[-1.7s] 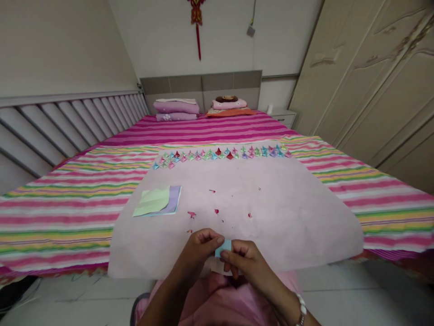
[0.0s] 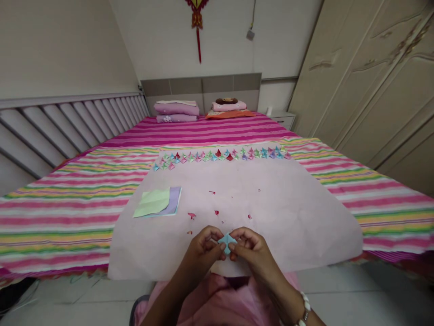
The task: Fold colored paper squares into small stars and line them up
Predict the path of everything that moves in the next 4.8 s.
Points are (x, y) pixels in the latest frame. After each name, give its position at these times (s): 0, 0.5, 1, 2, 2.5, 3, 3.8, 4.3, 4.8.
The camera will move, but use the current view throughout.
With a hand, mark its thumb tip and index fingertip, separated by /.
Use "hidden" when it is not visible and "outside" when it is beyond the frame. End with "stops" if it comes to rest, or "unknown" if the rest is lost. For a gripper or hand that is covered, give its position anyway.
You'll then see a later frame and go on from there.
left hand: (228, 243)/(222, 241) (227, 243)/(226, 244) (231, 246)/(226, 246) (229, 240)/(228, 246) (227, 249)/(232, 251) (226, 241)/(224, 239) (225, 244)/(230, 244) (228, 247)/(222, 237) (228, 244)/(229, 244)
right hand: (227, 244)/(229, 239) (231, 244)/(231, 242) (234, 243)/(232, 241) (234, 234)/(236, 215) (232, 247)/(228, 238) (227, 245)/(230, 242) (233, 241)/(233, 238) (228, 244)/(231, 242) (228, 244)/(230, 242)

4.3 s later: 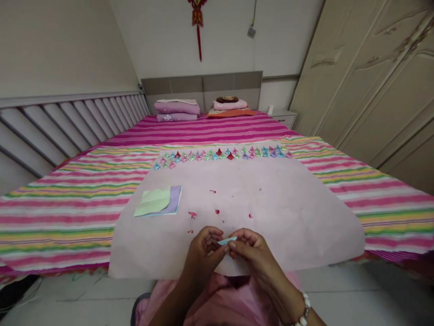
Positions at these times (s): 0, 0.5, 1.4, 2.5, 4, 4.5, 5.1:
light blue paper star: (227, 241) (228, 241) (227, 234) (225, 210) (224, 211) (222, 208) (224, 207)
left hand: (229, 246)/(222, 236) (228, 243)/(230, 243) (218, 227)/(223, 230) (223, 207)/(229, 209) (221, 210)/(225, 211) (217, 207)/(220, 207) (219, 208)/(220, 207)
right hand: (229, 243)/(231, 241) (229, 243)/(231, 241) (232, 230)/(234, 230) (228, 208)/(226, 207) (227, 209)/(226, 212) (227, 209)/(226, 212) (231, 208)/(228, 209)

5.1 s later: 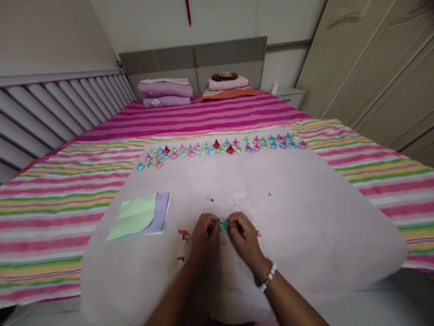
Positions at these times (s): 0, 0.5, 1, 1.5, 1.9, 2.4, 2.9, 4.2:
light blue paper star: (223, 224) (225, 226) (218, 219) (170, 169) (165, 163) (167, 162) (164, 164) (164, 164)
light green paper square: (134, 216) (134, 216) (134, 216) (134, 216) (134, 216) (134, 216) (134, 216) (181, 257)
left hand: (217, 223)/(219, 222) (218, 226)/(223, 225) (211, 223)/(214, 228) (166, 174)/(169, 176) (165, 166)/(163, 169) (166, 164)/(163, 165) (136, 192)/(138, 194) (149, 244)/(151, 244)
right hand: (232, 224)/(229, 226) (233, 225)/(226, 226) (232, 223)/(227, 215) (231, 224)/(228, 218) (230, 225)/(227, 219) (230, 225)/(226, 219) (230, 224)/(226, 220) (242, 241)/(238, 237)

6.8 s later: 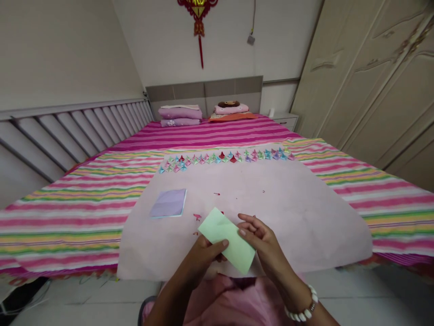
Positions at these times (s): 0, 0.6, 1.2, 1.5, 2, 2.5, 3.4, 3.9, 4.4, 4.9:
light green paper square: (227, 239) (221, 228) (222, 227) (217, 227) (216, 223) (216, 221) (229, 240) (235, 249) (240, 251) (232, 245)
left hand: (230, 240)/(231, 242) (220, 228)/(225, 225) (215, 224)/(227, 224) (221, 228)/(225, 222) (222, 228)/(227, 228) (227, 230)/(226, 232) (228, 235)/(229, 235) (231, 240)/(231, 228) (235, 251)/(235, 241) (228, 239)/(230, 236)
right hand: (241, 228)/(239, 216) (240, 240)/(238, 220) (245, 238)/(239, 236) (242, 247)/(229, 240) (237, 240)/(238, 239) (232, 240)/(236, 235) (234, 236)/(236, 240) (238, 232)/(238, 232) (247, 225)/(239, 228) (240, 230)/(239, 236)

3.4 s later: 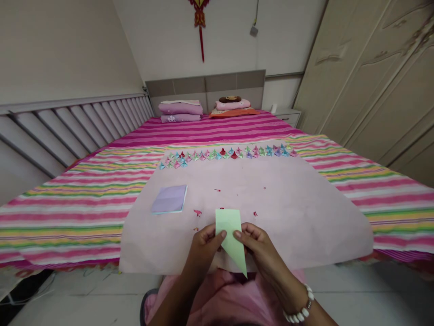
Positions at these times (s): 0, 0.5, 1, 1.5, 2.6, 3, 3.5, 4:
light green paper square: (230, 235) (236, 244) (240, 247) (232, 241) (235, 233) (244, 222) (233, 221) (228, 225)
left hand: (228, 231)/(230, 231) (232, 235)/(231, 224) (236, 247)/(236, 237) (229, 234)/(231, 232) (229, 237)/(229, 231) (217, 227)/(220, 223) (220, 227)/(221, 238) (218, 225)/(216, 235)
right hand: (235, 232)/(236, 236) (239, 228)/(239, 228) (248, 222)/(239, 224) (241, 226)/(239, 232) (243, 226)/(245, 230) (249, 223)/(258, 228) (243, 227)/(245, 225) (243, 225)/(242, 230)

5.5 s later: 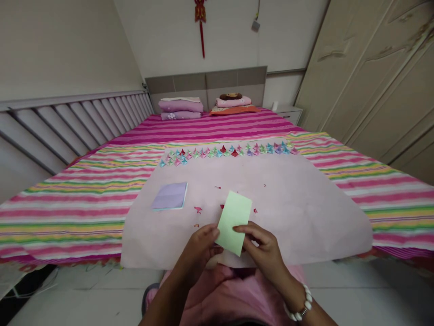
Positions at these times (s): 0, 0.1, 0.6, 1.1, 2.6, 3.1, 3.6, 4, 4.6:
light green paper square: (234, 222) (232, 224) (229, 222) (222, 224) (221, 224) (232, 238) (233, 237) (236, 242) (236, 242)
left hand: (221, 227)/(227, 225) (227, 236)/(229, 234) (228, 237)/(228, 236) (224, 227)/(224, 225) (224, 232)/(224, 241) (229, 237)/(227, 241) (225, 238)/(221, 226) (227, 239)/(228, 232) (228, 236)/(224, 242)
right hand: (241, 236)/(233, 232) (241, 236)/(233, 231) (233, 247)/(231, 230) (227, 257)/(222, 230) (231, 236)/(230, 233) (231, 236)/(227, 233) (236, 229)/(234, 228) (237, 229)/(237, 230) (237, 222)/(240, 227)

